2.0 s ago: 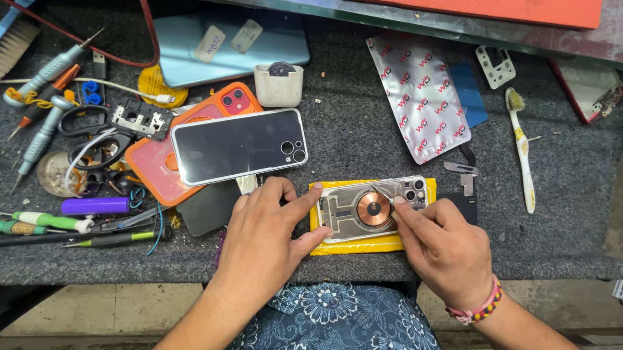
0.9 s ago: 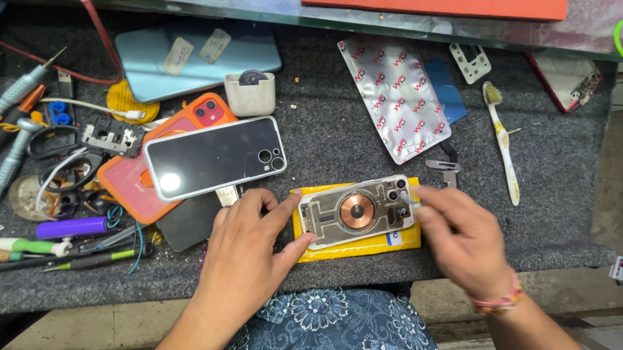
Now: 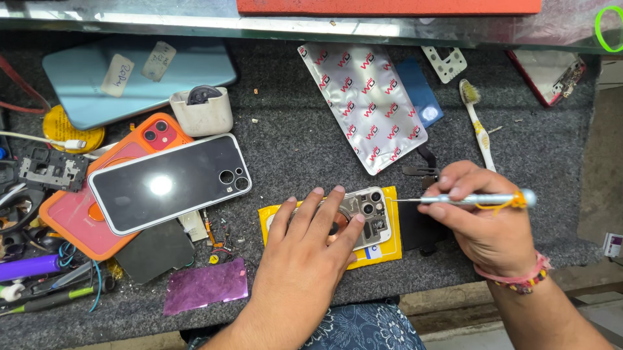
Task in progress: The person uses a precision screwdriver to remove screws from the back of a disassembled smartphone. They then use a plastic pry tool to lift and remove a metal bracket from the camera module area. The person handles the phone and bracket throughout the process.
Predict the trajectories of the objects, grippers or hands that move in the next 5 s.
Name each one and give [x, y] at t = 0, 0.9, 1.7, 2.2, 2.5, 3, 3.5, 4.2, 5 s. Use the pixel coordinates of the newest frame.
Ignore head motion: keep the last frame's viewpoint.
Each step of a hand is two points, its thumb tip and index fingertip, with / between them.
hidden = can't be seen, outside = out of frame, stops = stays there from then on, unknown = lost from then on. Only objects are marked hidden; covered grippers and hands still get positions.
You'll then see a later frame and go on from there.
light blue precision screwdriver with orange band: [472, 199] [455, 199] [395, 199] [383, 192] [378, 190] [380, 187] [380, 197] [377, 186] [446, 191]
silver foil pouch with red logos: [363, 105] [363, 105] [364, 103] [362, 101] [362, 101] [358, 105] [345, 105] [333, 101] [333, 101]
left hand: [351, 257]/[357, 217] [339, 253]/[355, 216] [339, 256]/[350, 221] [330, 254]/[346, 220] [328, 255]/[344, 220] [326, 257]/[343, 222] [329, 256]/[344, 223] [339, 261]/[346, 222] [342, 262]/[350, 223]
right hand: [438, 211]/[455, 198] [412, 201]/[423, 200] [370, 192]/[374, 177] [377, 198]/[373, 189] [378, 197]/[376, 188] [374, 199]/[370, 186] [384, 199]/[382, 185] [378, 196]/[369, 180] [403, 200]/[410, 196]

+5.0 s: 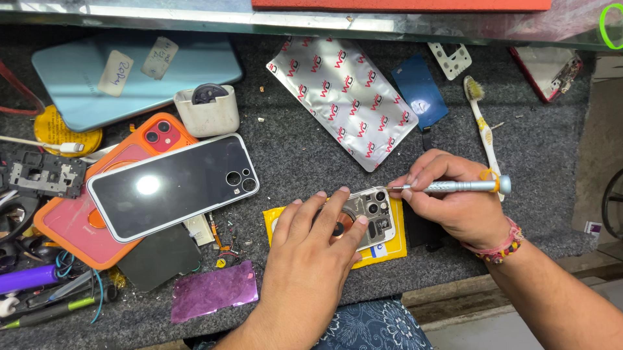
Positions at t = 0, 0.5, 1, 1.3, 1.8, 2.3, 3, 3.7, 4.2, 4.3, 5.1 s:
light blue precision screwdriver with orange band: [454, 186] [449, 186] [451, 185] [447, 187] [447, 190] [435, 193] [455, 183] [356, 204] [448, 242] [439, 245] [431, 213]
right hand: [411, 196]/[418, 192] [406, 197]/[416, 194] [408, 196]/[416, 192] [407, 199]/[414, 196] [404, 199]/[412, 196] [395, 205]/[396, 194] [407, 189]/[411, 185] [369, 206]/[362, 185] [406, 227]/[410, 229] [410, 236]/[416, 234] [400, 219]/[406, 213]

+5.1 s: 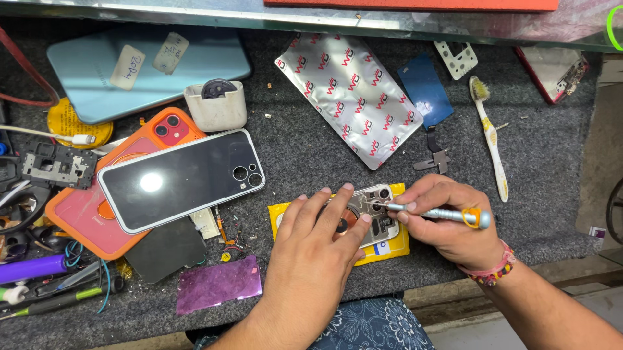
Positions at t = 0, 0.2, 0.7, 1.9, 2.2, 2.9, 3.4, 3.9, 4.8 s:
smartphone with transparent back and copper coil: [339, 219] [339, 219] [339, 219] [354, 221] [350, 219] [350, 221] [345, 219] [347, 221] [347, 234]
light blue precision screwdriver with orange band: [436, 213] [435, 212] [434, 209] [475, 188] [492, 188] [491, 185] [512, 179] [584, 157] hidden
left hand: [357, 256]/[363, 218] [357, 255]/[364, 217] [357, 255]/[365, 217] [388, 241]/[378, 196] [372, 217]/[367, 204] [370, 218]/[366, 209] [363, 217]/[361, 213] [363, 217]/[363, 215] [351, 258]/[339, 242]
right hand: [405, 218]/[412, 212] [405, 219]/[412, 213] [403, 218]/[412, 213] [449, 189]/[458, 184] [470, 185]/[479, 175] [470, 183]/[480, 174] [495, 172]/[504, 169] [596, 174]/[590, 173] [457, 174]/[459, 157]

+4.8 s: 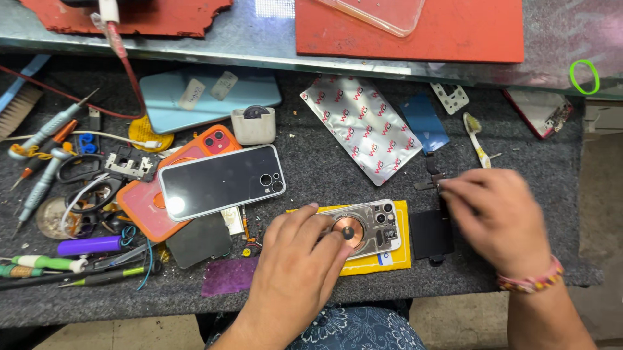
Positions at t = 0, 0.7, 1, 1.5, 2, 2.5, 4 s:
smartphone with transparent back and copper coil: [348, 232] [339, 228] [338, 228] [334, 230] [332, 230] stops
thin flat pry blade: [430, 186] [394, 202] [372, 203] [362, 207] [356, 208] [352, 209] [339, 212]
left hand: [349, 251]/[340, 237] [345, 260]/[342, 221] [343, 263]/[336, 219] [310, 267]/[300, 226] [308, 266]/[300, 226] stops
right hand: [448, 195]/[449, 181] [401, 214]/[400, 201] [383, 219]/[373, 201] [381, 226]/[364, 208] [371, 230]/[355, 213] [370, 234]/[352, 216] [355, 235]/[339, 217]

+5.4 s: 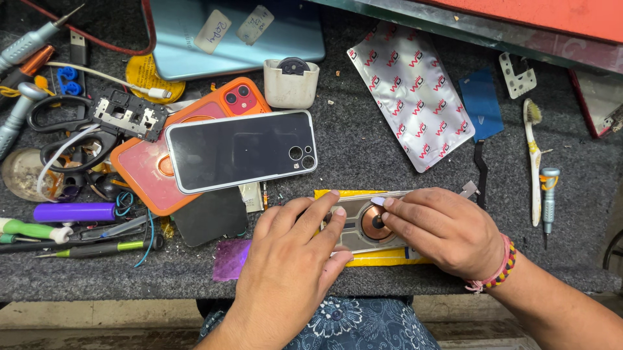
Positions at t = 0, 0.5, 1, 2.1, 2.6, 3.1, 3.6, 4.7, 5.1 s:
smartphone with transparent back and copper coil: hidden [378, 223] [387, 242] [407, 239] [395, 216] [401, 212] [397, 208] [396, 208] [391, 209]
thin flat pry blade: [380, 201] [376, 202] hidden [466, 276] [448, 270] [442, 254] [411, 234] [394, 236] [366, 239]
yellow padded packet: [376, 228] [376, 228] [382, 243] [399, 232] [391, 218] [397, 216] [397, 215] [399, 215] [394, 216]
right hand: [401, 230]/[387, 208] [398, 232]/[383, 210] [479, 259]/[474, 245] [469, 292]/[476, 274] [455, 285]/[461, 270] [452, 270]/[453, 255] [424, 246]/[419, 225] [411, 246]/[404, 225] [383, 253]/[374, 232]

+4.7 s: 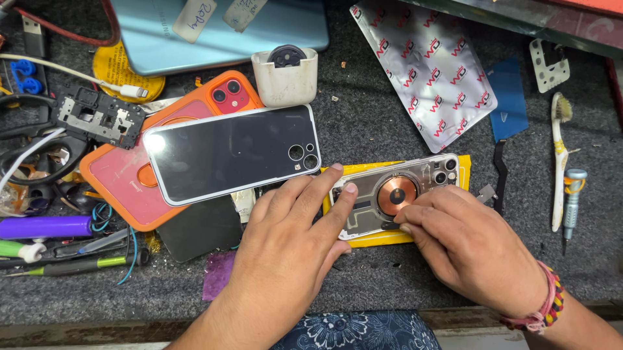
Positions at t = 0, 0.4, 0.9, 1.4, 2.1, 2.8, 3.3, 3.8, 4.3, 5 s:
smartphone with transparent back and copper coil: [395, 196] [390, 198] [386, 199] stops
thin flat pry blade: [392, 226] [363, 230] [341, 211] [337, 213] [336, 215] [335, 217] stops
left hand: [347, 252]/[350, 192] [344, 249]/[343, 177] [343, 251]/[331, 161] [341, 250]/[329, 162] stops
right hand: [411, 235]/[403, 214] [381, 244]/[371, 222] [368, 233]/[346, 207] [370, 228]/[341, 207] [366, 233]/[340, 213] [365, 233]/[341, 214] [364, 236]/[340, 217] [355, 237]/[340, 217] [353, 231]/[340, 212] [352, 229]/[342, 211]

